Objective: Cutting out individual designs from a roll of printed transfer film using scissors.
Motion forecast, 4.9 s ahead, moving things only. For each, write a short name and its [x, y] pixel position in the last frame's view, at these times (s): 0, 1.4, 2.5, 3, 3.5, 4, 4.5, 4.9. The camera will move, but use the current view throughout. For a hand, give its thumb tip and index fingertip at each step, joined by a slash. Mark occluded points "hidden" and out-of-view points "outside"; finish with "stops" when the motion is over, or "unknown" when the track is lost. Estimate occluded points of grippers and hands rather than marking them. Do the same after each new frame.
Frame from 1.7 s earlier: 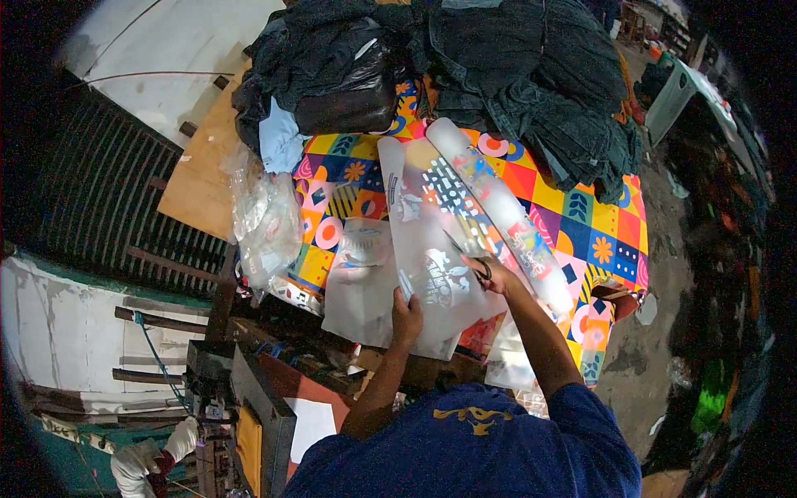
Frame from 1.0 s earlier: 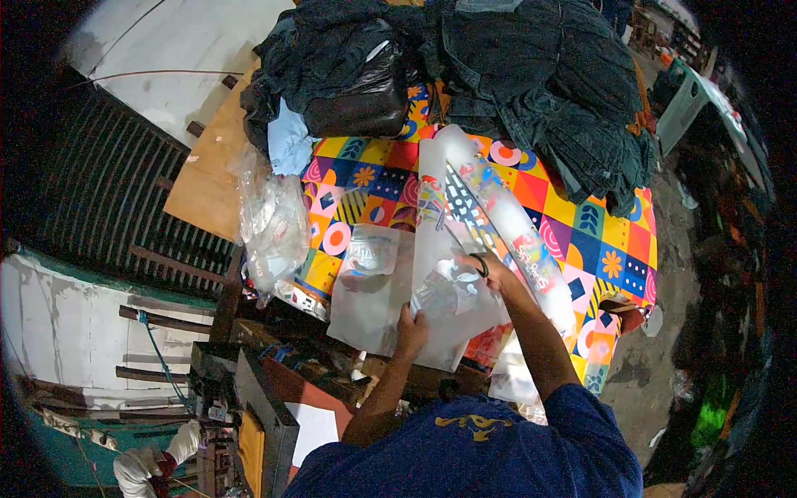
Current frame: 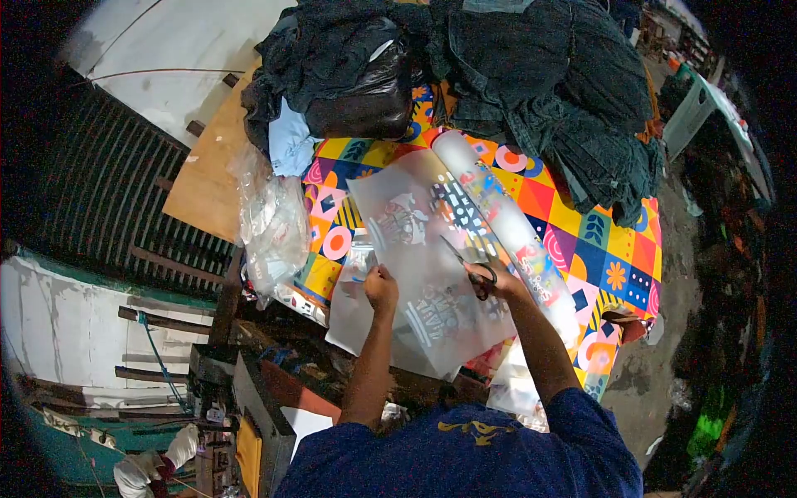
black-handled scissors: [471, 269] [459, 264] [448, 227] [443, 221] [437, 209] [429, 201] [417, 178] [444, 186]
translucent film sheet with white logos: [417, 265] [414, 264] [422, 264] [423, 262] [418, 263] [419, 262] [414, 256] [445, 269]
left hand: [382, 264]/[383, 272] [374, 270]/[375, 279] [386, 276]/[388, 286] [392, 276]/[395, 289] [394, 278]/[397, 290] [400, 278]/[404, 291] [406, 295]/[412, 309] [418, 283]/[423, 290]
right hand: [469, 267]/[477, 280] [450, 249]/[456, 267] [435, 220]/[445, 238] [430, 215]/[440, 230] [425, 201]/[432, 217] [414, 187]/[422, 204] [399, 161]/[401, 174] [429, 182]/[437, 190]

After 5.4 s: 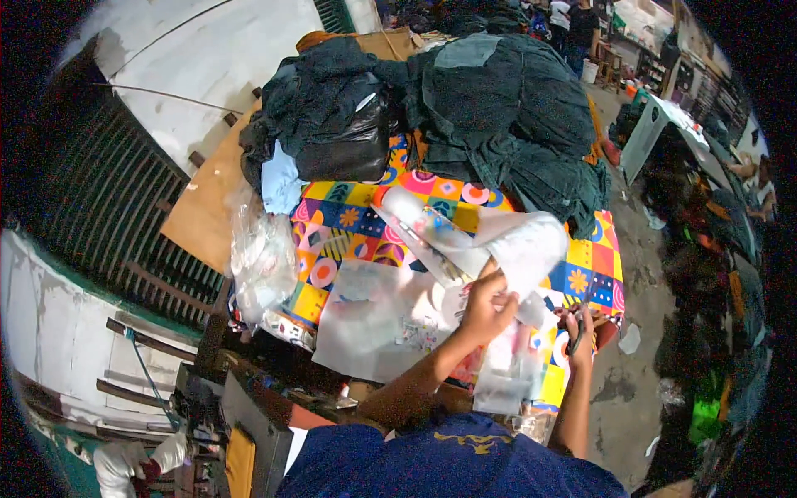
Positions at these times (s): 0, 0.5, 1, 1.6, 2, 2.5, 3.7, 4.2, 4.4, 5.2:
black-handled scissors: [575, 324] [605, 368] [602, 388] [588, 382] [595, 390] [610, 327] [503, 383] [497, 384] [497, 383] [502, 376]
translucent film sheet with white logos: [521, 251] [560, 362] [553, 384] [538, 366] [528, 342] [522, 324] [507, 328] stops
left hand: [513, 297]/[516, 285] [522, 375]/[547, 344] [533, 346]/[538, 319] [507, 318]/[490, 280] [476, 295]/[465, 247] [448, 304]/[439, 284] [464, 330]/[458, 317] [483, 340]/[480, 337] [488, 342]/[482, 335] [487, 357]/[484, 351]
right hand: [568, 315]/[569, 312] [588, 368]/[595, 343] [584, 395]/[591, 383] [570, 401]/[575, 385] [573, 400]/[581, 385] [599, 333]/[600, 327] [507, 377]/[492, 388] [490, 382]/[486, 391] [492, 379]/[486, 388] [505, 366]/[492, 377]

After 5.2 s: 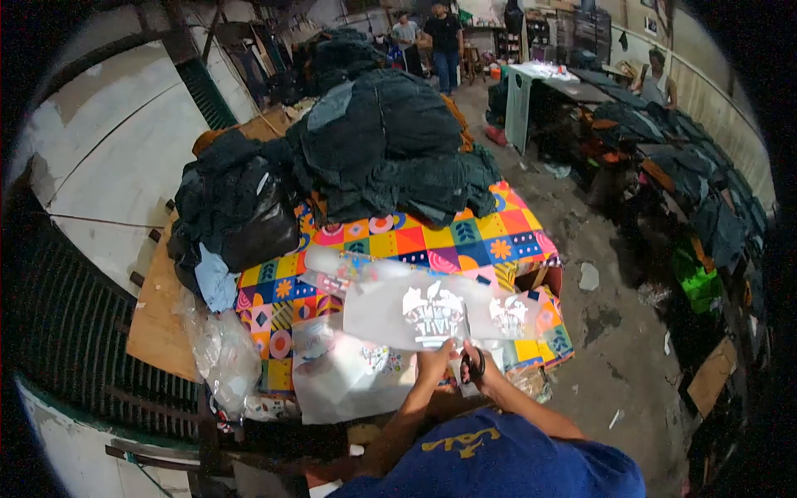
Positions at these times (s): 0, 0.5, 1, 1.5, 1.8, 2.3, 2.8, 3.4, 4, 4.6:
black-handled scissors: [471, 351] [472, 349] [475, 365] [510, 346] [487, 358] [488, 350] [485, 362] [488, 354] [493, 347] [489, 365]
translucent film sheet with white logos: [453, 314] [452, 318] [443, 316] [410, 302] [415, 300] [441, 300] [429, 292] [439, 299] [453, 308] [442, 294]
left hand: [451, 345]/[447, 342] [454, 346]/[451, 347] [444, 341]/[435, 336] [431, 321]/[419, 308] [434, 322]/[426, 309] [451, 327]/[446, 313] [436, 318]/[432, 311] [451, 332]/[445, 319] [460, 342]/[455, 336] [443, 325]/[435, 305]
right hand: [467, 342]/[463, 357] [472, 334]/[463, 352] [476, 359]/[470, 382] [518, 338]/[502, 357] [496, 354]/[481, 374] [506, 344]/[479, 370] [501, 364]/[480, 383] [506, 358]/[478, 377] [506, 346]/[479, 362] [509, 369]/[475, 377]

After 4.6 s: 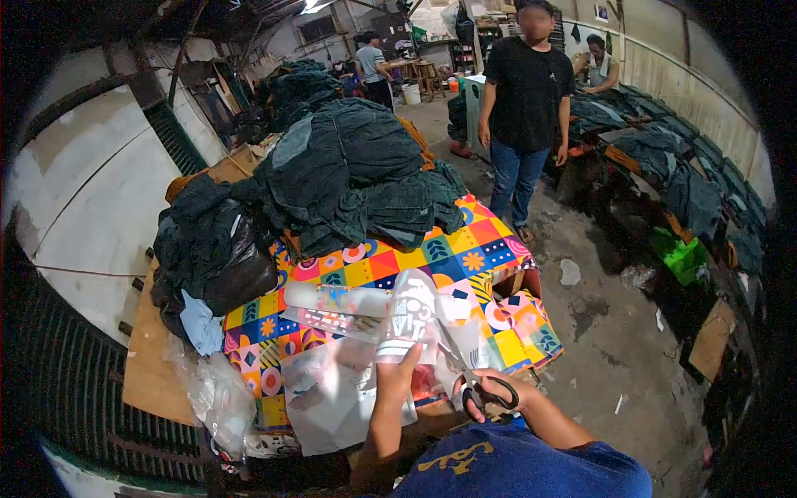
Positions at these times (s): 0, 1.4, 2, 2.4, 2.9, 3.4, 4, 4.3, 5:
black-handled scissors: [470, 377] [541, 338] [550, 339] [530, 349] [510, 349] [502, 351] [508, 362] [515, 371] [529, 382]
translucent film sheet with white logos: [415, 316] [467, 295] [475, 285] [464, 289] [465, 327] [462, 335] [475, 337] [472, 350] [498, 370]
left hand: [419, 345]/[409, 328] [463, 319]/[452, 291] [464, 318]/[457, 292] [460, 328]/[452, 306] [474, 364]/[479, 357] [474, 375]/[474, 363] [451, 399]/[446, 392] [463, 309]/[451, 304] [465, 346]/[460, 336]
right hand: [488, 378]/[458, 391] [576, 335]/[536, 367] [576, 331]/[542, 368] [548, 338]/[520, 374] [520, 352]/[497, 369] [507, 355]/[492, 368] [505, 386]/[507, 377] [514, 397]/[512, 384] [539, 411]/[519, 380]

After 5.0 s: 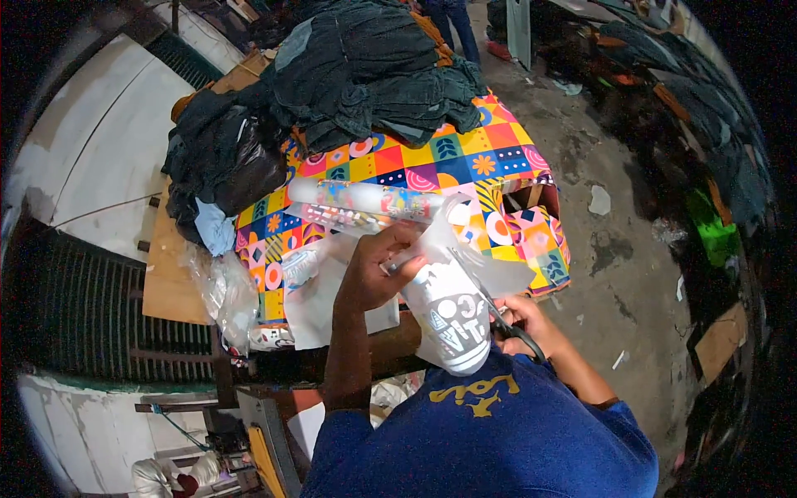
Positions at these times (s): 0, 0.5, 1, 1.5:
black-handled scissors: [496, 316] [501, 319] [503, 315] [515, 316]
translucent film sheet with white logos: [453, 296] [451, 303] [464, 304] [469, 304]
left hand: [420, 262]/[417, 250] [435, 261]/[436, 249] [437, 270]/[437, 255] [442, 267]/[427, 261]
right hand: [498, 354]/[488, 311] [491, 351]/[492, 308] [507, 349]/[486, 305] [513, 347]/[492, 305]

